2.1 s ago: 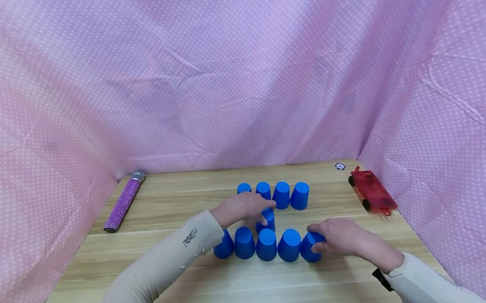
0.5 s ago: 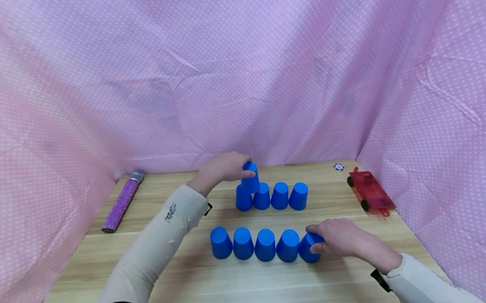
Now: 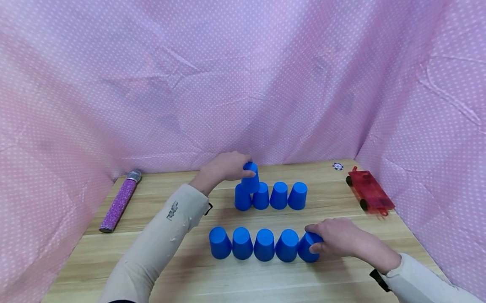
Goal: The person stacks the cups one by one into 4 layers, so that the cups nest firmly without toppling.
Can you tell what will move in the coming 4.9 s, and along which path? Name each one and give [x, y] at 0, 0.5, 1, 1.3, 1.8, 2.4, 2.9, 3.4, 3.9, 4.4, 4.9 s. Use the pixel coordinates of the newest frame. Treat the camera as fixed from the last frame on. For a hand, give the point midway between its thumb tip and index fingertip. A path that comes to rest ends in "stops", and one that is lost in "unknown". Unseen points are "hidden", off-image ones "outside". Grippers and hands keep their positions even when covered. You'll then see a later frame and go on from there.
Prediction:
left hand: [251, 171] [252, 171] [252, 171] [253, 171] [247, 171] [227, 221] [218, 236] [218, 241] stops

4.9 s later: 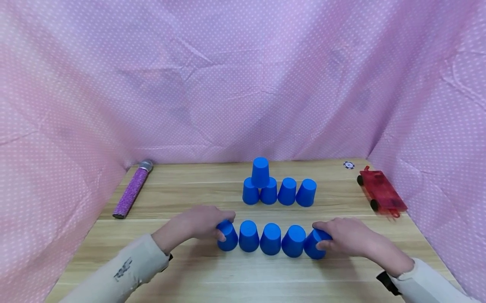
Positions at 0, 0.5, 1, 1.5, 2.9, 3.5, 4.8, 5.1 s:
blue plastic cup: [317, 244] [316, 244] [316, 244] [318, 215] [301, 174] stops
right hand: [315, 242] [315, 242] [316, 242] [318, 212] [300, 166] [299, 165] [307, 170] [297, 211]

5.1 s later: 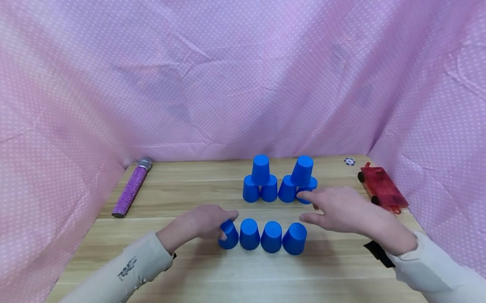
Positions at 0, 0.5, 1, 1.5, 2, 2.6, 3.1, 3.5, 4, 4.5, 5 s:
blue plastic cup: [229, 234] [229, 235] [228, 235] [228, 235] [229, 235] [227, 235] [227, 218] [241, 196] [269, 169] [284, 163] [284, 166]
left hand: [227, 235] [227, 236] [228, 236] [228, 235] [228, 236] [226, 234] [225, 218] [238, 196] [271, 163] [288, 155] [289, 158]
right hand: [298, 209] [293, 238] stops

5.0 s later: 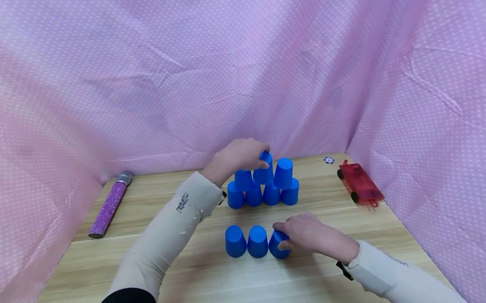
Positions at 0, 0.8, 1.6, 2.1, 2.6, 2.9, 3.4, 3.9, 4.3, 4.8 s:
left hand: [267, 161] [268, 168] [268, 168] [266, 168] [265, 164] [261, 158] [236, 221] [235, 236] [235, 241] [234, 242]

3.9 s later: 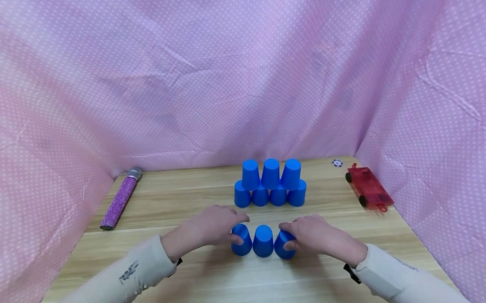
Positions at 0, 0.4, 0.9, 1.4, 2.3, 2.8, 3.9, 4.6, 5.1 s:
blue plastic cup: [286, 244] [285, 244] [285, 244] [285, 244] [288, 240] [292, 217] [287, 152] [284, 151] [283, 152]
right hand: [281, 242] [281, 242] [281, 241] [282, 241] [285, 238] [289, 215] [283, 142] [280, 141] [279, 142]

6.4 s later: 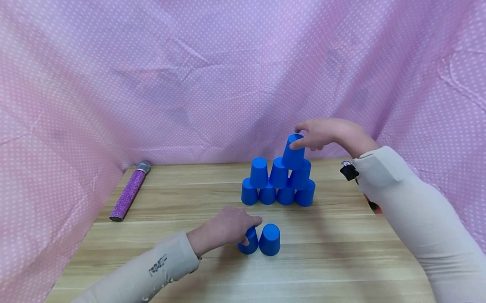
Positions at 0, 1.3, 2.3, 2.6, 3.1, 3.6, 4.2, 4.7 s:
right hand: [293, 139] [266, 234] [266, 240] stops

